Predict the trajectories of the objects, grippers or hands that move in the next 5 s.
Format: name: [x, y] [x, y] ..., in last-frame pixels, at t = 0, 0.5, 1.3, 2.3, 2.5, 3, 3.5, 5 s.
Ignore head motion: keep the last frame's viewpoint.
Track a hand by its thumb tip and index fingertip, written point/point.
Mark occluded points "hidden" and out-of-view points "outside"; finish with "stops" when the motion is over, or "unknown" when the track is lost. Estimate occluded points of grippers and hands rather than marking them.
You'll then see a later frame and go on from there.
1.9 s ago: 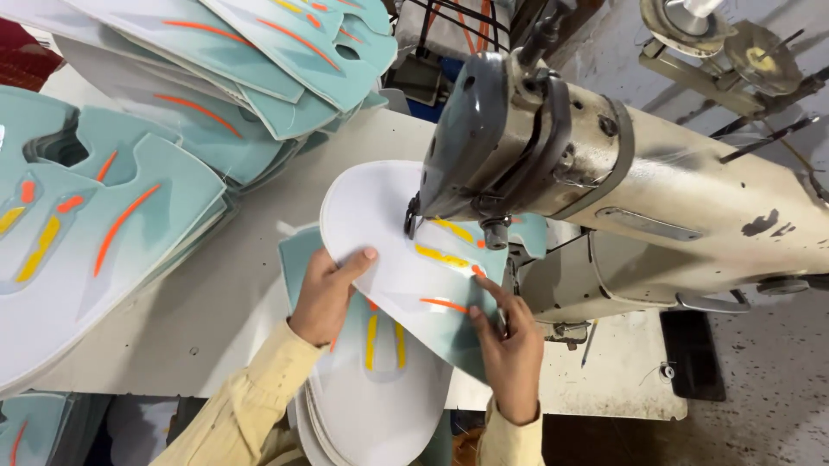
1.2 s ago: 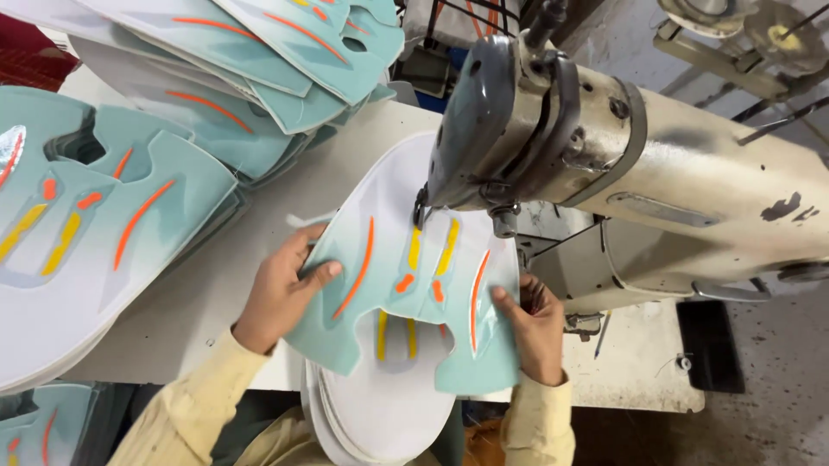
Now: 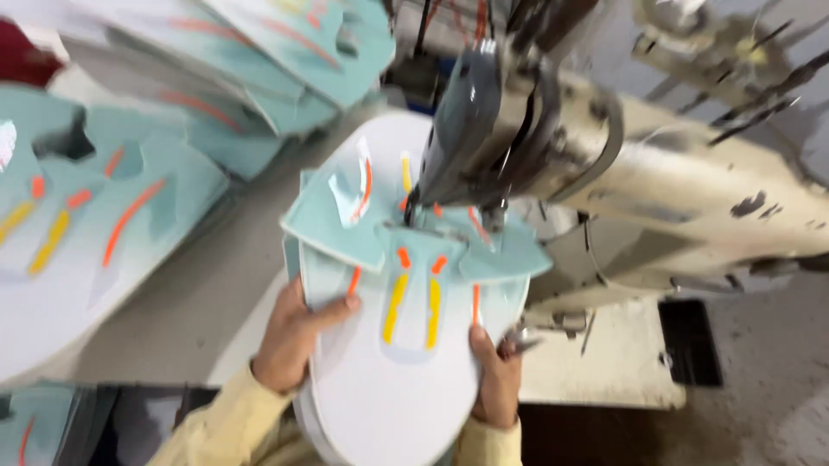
teal and white shoe upper: [414, 175] [414, 175] [417, 174] [294, 31] stops
teal and white shoe upper: [413, 308] [412, 295] [417, 261] [418, 267] [416, 261] [421, 230] [433, 249] [417, 240]
red-handled thread snips: [518, 340] [512, 313] hidden [512, 290] [512, 279] [507, 247] hidden [517, 289]
left hand: [354, 304]/[354, 273] [361, 289]/[351, 251] [372, 170]/[350, 146] [371, 330]/[355, 283] [368, 320]/[359, 278] [372, 268]/[368, 241] [366, 305]/[365, 278] [320, 264]/[315, 231]
right hand: [469, 336]/[475, 303] [470, 303]/[479, 280] [474, 225]/[472, 213] [472, 285]/[490, 254] [467, 277]/[474, 258] [470, 246]/[477, 233] [427, 344]/[437, 326] [481, 278]/[487, 283]

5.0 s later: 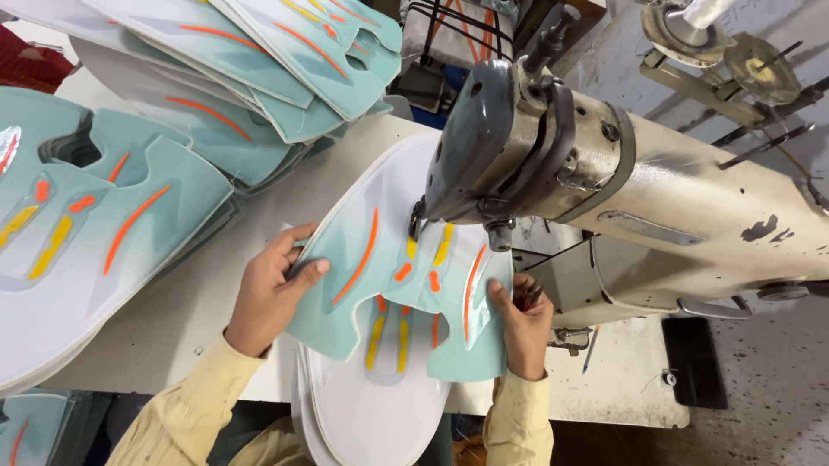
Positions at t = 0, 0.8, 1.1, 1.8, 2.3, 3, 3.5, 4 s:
teal and white shoe upper: [430, 243] [427, 189] [427, 189] [427, 189] [427, 189] [459, 152] [466, 161] [275, 42]
teal and white shoe upper: [389, 344] [389, 344] [393, 352] [422, 327] [429, 289] [433, 281] stops
red-handled thread snips: [530, 296] [490, 352] [477, 372] [519, 360] [523, 322] hidden hidden hidden
left hand: [328, 264]/[323, 228] [355, 398]/[331, 332] [354, 391]/[324, 331] [371, 331]/[372, 302] [366, 301]/[367, 270] [382, 162]/[392, 119] [373, 168]/[381, 125] [307, 158]/[240, 103]
right hand: [493, 283]/[497, 288] [447, 391]/[475, 357] [445, 375]/[450, 350] [478, 345]/[483, 323] [500, 318]/[503, 300] [482, 222]/[502, 188] [455, 216]/[458, 186] [505, 255]/[537, 230]

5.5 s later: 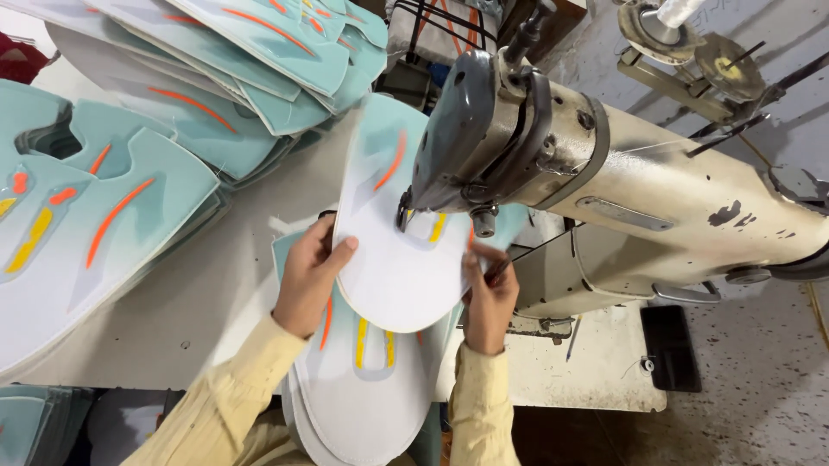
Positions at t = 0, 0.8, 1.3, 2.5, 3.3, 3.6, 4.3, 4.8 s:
teal and white shoe upper: [425, 223] [441, 237] [431, 254] [420, 172] [420, 172] [420, 172] [422, 164] [411, 42]
teal and white shoe upper: [376, 346] [376, 346] [376, 346] [376, 346] [415, 312] [420, 281] [423, 254] [423, 254]
red-handled thread snips: hidden [497, 316] hidden hidden [508, 336] [512, 306] hidden hidden
left hand: [360, 243]/[363, 221] [363, 266]/[370, 254] [362, 337]/[361, 304] [348, 375]/[296, 316] [361, 329]/[361, 299] [369, 301]/[363, 266] [354, 150]/[342, 132] [326, 79]/[322, 32]
right hand: [471, 257]/[474, 249] [480, 303]/[489, 279] [460, 368]/[444, 363] [439, 364]/[459, 338] [467, 328]/[475, 306] [473, 295]/[480, 276] [472, 222]/[488, 207] [452, 184]/[457, 154]

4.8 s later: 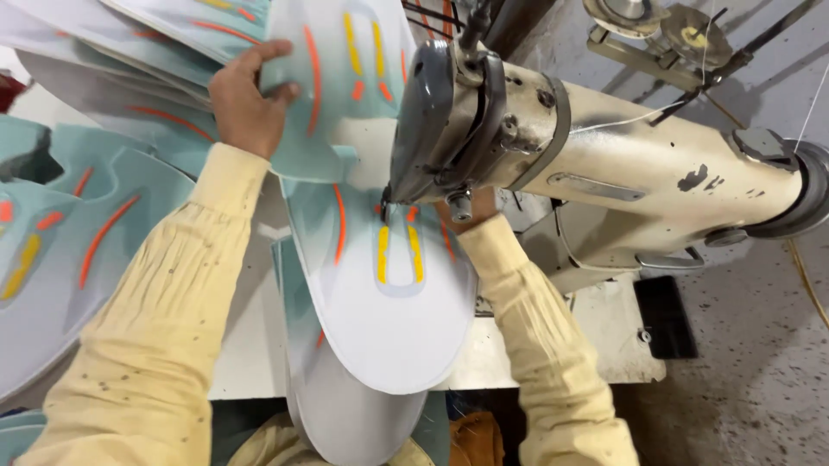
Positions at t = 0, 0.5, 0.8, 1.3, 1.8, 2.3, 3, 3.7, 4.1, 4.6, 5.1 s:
teal and white shoe upper: [367, 49] [174, 54] [147, 50] stops
teal and white shoe upper: [399, 255] [403, 267] [402, 268] [396, 253] [403, 217] [419, 225] [405, 241] [394, 260] [396, 218] [386, 173] [386, 173]
teal and white shoe upper: [356, 421] [356, 421] [356, 421] [356, 421] [356, 421] [356, 421] [356, 421] [356, 421] [356, 421] [356, 421] [387, 322]
red-handled thread snips: hidden hidden [495, 271] [491, 254] [490, 220] [467, 315] [462, 330] [503, 302] [507, 262] [507, 299] [508, 340]
left hand: [294, 91]/[285, 47] [184, 107]/[149, 60] [343, 312]/[336, 276] [357, 303]/[349, 270] [365, 253]/[358, 224] [376, 302]/[370, 276] [359, 294]/[360, 265] [295, 297]/[294, 269] [300, 247]/[296, 227] [331, 382]/[291, 333] [320, 321]/[320, 273]
right hand: [426, 183]/[426, 154] [460, 265]/[495, 231] [459, 270]/[471, 243] [452, 252]/[457, 241] [455, 215]/[461, 210] [433, 300]/[442, 288] [436, 317]/[448, 289] [472, 295]/[469, 291] [477, 256]/[474, 256] [431, 376]/[455, 345] [477, 328]/[473, 300]

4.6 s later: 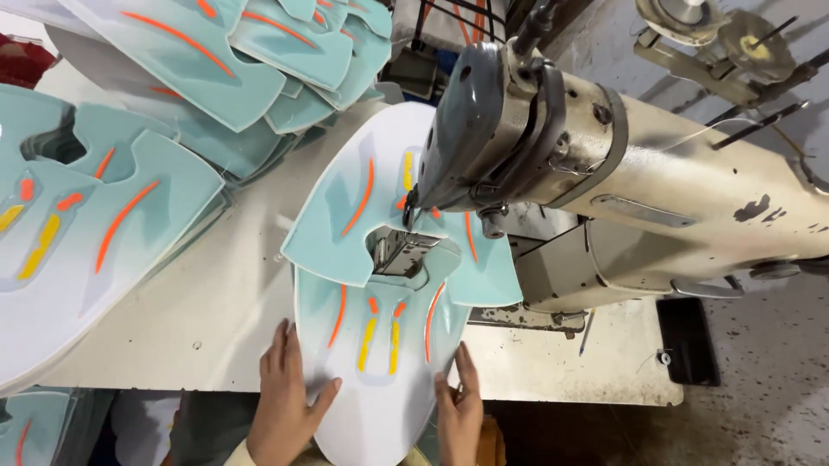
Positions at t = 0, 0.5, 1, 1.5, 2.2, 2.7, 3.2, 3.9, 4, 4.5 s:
teal and white shoe upper: [417, 172] [417, 172] [417, 172] [417, 172] [422, 157] outside [200, 2] stops
teal and white shoe upper: [380, 346] [401, 326] [405, 309] [419, 271] [421, 259] [421, 259] [413, 262] [421, 218] [423, 224] [431, 240]
red-handled thread snips: [523, 305] [521, 349] [510, 325] [520, 280] hidden hidden [508, 281] [508, 246] [503, 273] hidden
left hand: [336, 380]/[297, 328] [330, 323]/[331, 271] [347, 299]/[343, 261] [362, 267]/[352, 233] [362, 149]/[361, 104] [278, 83]/[223, 15] [358, 330]/[358, 295] [360, 250]/[363, 236] [346, 243]/[355, 227] [362, 290]/[367, 276]
right hand: [437, 377]/[464, 347] [490, 335]/[487, 304] [472, 319]/[476, 300] [488, 273]/[487, 257] [458, 208]/[466, 175] [494, 227]/[521, 201] [468, 271]/[472, 253] [478, 241]/[482, 228] [473, 262]/[481, 248] [503, 322]/[500, 306]

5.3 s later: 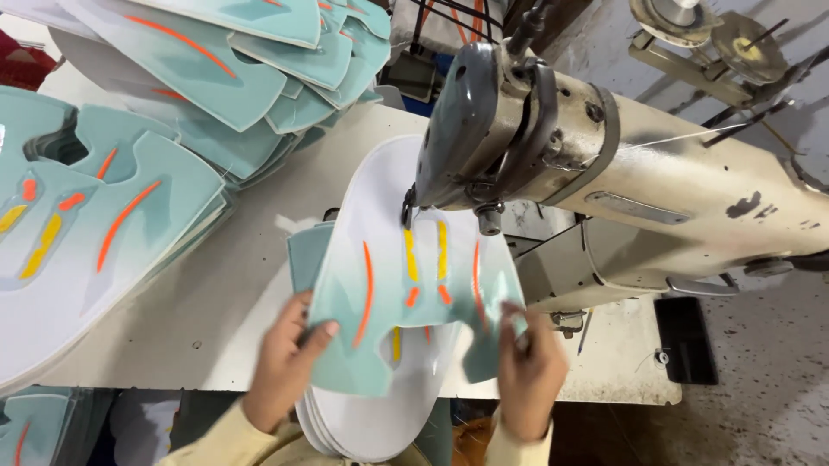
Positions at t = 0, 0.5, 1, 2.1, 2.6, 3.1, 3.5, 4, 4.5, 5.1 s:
teal and white shoe upper: [427, 252] [419, 235] [403, 174] [403, 174] [403, 174] [418, 142] [431, 117] [247, 5] stops
teal and white shoe upper: [392, 347] [392, 347] [392, 347] [409, 291] [421, 254] [421, 254] [421, 254] [417, 259] [418, 257] [418, 227]
red-handled thread snips: hidden [520, 279] [450, 361] [510, 312] hidden hidden hidden hidden [511, 271] [510, 241]
left hand: [335, 325]/[333, 294] [309, 254]/[309, 228] [314, 351]/[281, 312] [356, 293]/[355, 265] [299, 255]/[274, 218] [357, 154]/[359, 120] [359, 138]/[366, 94] [312, 238]/[277, 198] [377, 317]/[364, 275] [374, 267]/[369, 232]
right hand: [500, 318]/[503, 303] [487, 268]/[488, 265] [438, 359]/[457, 338] [469, 301]/[476, 281] [570, 264]/[538, 260] [453, 201]/[458, 164] [437, 173]/[434, 141] [505, 272]/[514, 251] [470, 266]/[475, 248] [475, 237]/[481, 221]

